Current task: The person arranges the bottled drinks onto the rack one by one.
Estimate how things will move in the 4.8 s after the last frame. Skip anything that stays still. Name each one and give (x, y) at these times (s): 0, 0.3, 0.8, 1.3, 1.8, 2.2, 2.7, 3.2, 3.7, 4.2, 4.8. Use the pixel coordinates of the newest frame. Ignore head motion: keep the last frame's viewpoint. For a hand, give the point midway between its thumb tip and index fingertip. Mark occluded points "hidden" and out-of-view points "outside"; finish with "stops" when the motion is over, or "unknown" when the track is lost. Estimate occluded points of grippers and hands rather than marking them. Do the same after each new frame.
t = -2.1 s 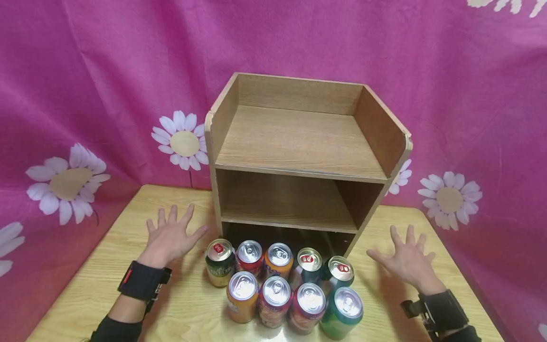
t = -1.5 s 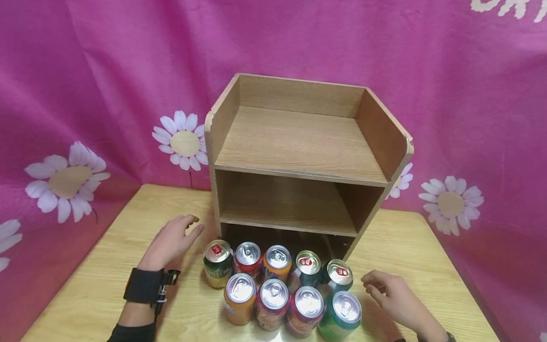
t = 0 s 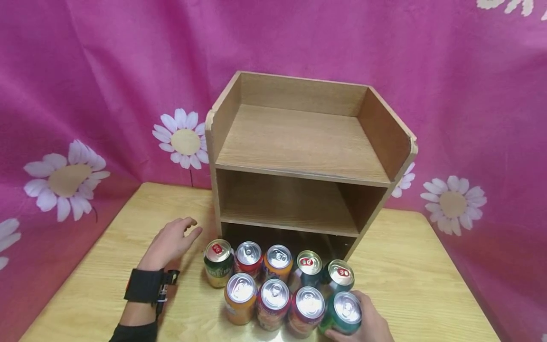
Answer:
green Sprite can: (342, 315) (343, 318) (358, 308) (363, 263) (354, 223) (342, 189) (330, 157) (316, 139) (297, 129) (286, 127) (269, 123)
right hand: (337, 306) (338, 308) (353, 295) (361, 253) (350, 208) (338, 171) (328, 133) (315, 116) (299, 110) (286, 111) (270, 108)

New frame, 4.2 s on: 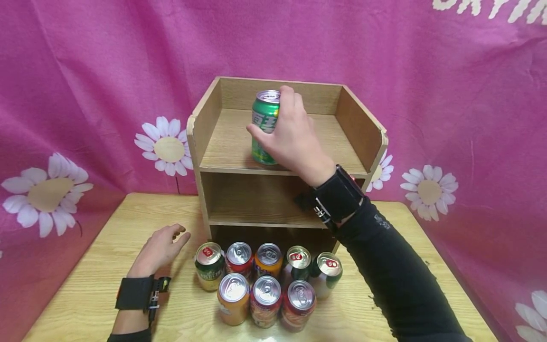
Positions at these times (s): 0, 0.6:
green Sprite can: (267, 127) (250, 124)
right hand: (266, 113) (250, 111)

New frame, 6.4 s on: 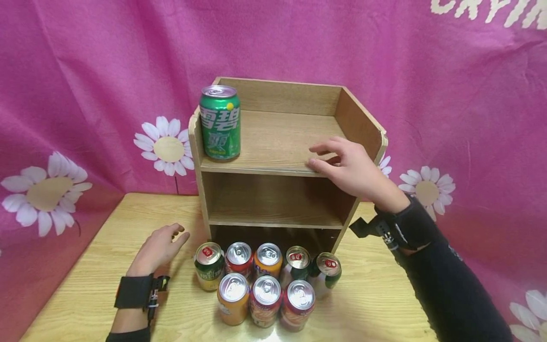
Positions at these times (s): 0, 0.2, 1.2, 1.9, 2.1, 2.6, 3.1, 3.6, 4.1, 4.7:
dark green and gold kvass can: (209, 266) (209, 266) (209, 266) (209, 266) (209, 267) (201, 270) (198, 273) (191, 265) (203, 237) (253, 207)
left hand: (194, 230) (195, 230) (197, 233) (216, 254) (217, 258) (213, 260) (210, 266) (207, 253) (217, 227) (266, 199)
right hand: (311, 159) (323, 169) (359, 231) (361, 232) stops

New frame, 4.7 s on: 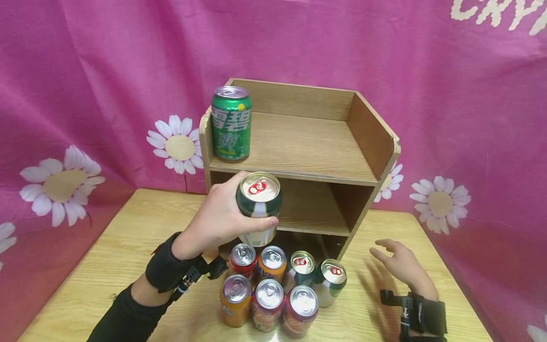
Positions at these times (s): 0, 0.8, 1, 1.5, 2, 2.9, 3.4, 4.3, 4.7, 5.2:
dark green and gold kvass can: (259, 209) (287, 148) (290, 142) (291, 135) stops
left hand: (273, 202) (300, 137) (301, 132) (301, 122) (295, 130) (293, 133) stops

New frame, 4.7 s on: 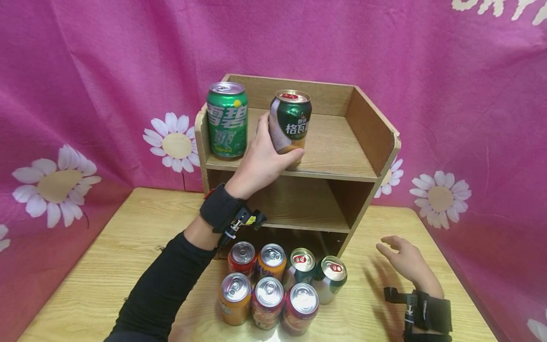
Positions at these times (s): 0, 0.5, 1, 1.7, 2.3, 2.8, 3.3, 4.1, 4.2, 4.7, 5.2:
left hand: (291, 132) (291, 133) (290, 132) (288, 130) (288, 128) (289, 128) (281, 135) (237, 223) (231, 231) (232, 273) (246, 288)

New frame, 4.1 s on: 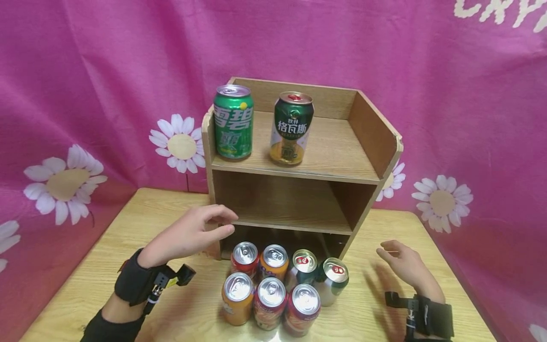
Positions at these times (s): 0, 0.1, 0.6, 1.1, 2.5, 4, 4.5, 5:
orange Fanta can: (238, 298) (238, 298) (238, 298) (238, 297) (235, 298) (273, 214) (321, 185) (344, 157)
left hand: (241, 223) (234, 230) (235, 273) (249, 288) (249, 290) (286, 200) (334, 171) (354, 140)

